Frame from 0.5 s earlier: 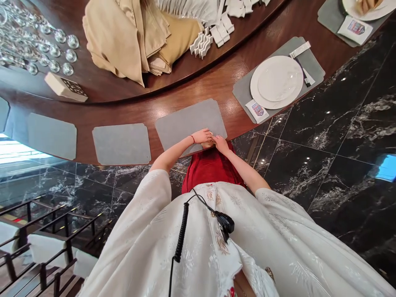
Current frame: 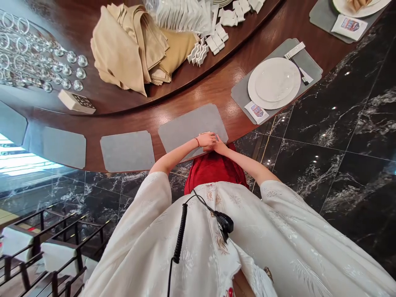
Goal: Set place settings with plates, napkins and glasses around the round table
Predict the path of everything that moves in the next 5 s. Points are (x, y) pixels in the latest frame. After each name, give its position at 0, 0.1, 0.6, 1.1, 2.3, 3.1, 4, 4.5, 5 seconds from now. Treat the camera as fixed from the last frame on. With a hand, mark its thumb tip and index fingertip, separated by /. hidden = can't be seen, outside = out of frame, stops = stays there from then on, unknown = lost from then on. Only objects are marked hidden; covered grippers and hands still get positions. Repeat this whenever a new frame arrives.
folded beige cloth napkin: (209, 148) (209, 148) (215, 144) (235, 136) (266, 88) (270, 87) hidden hidden hidden
right hand: (212, 147)/(206, 146) (212, 147)/(206, 146) (213, 146)/(216, 142) (234, 128)/(232, 129) (274, 88)/(274, 85) (259, 120)/(258, 123) (164, 161)/(167, 161) (103, 162)/(106, 162) (91, 140)/(92, 139)

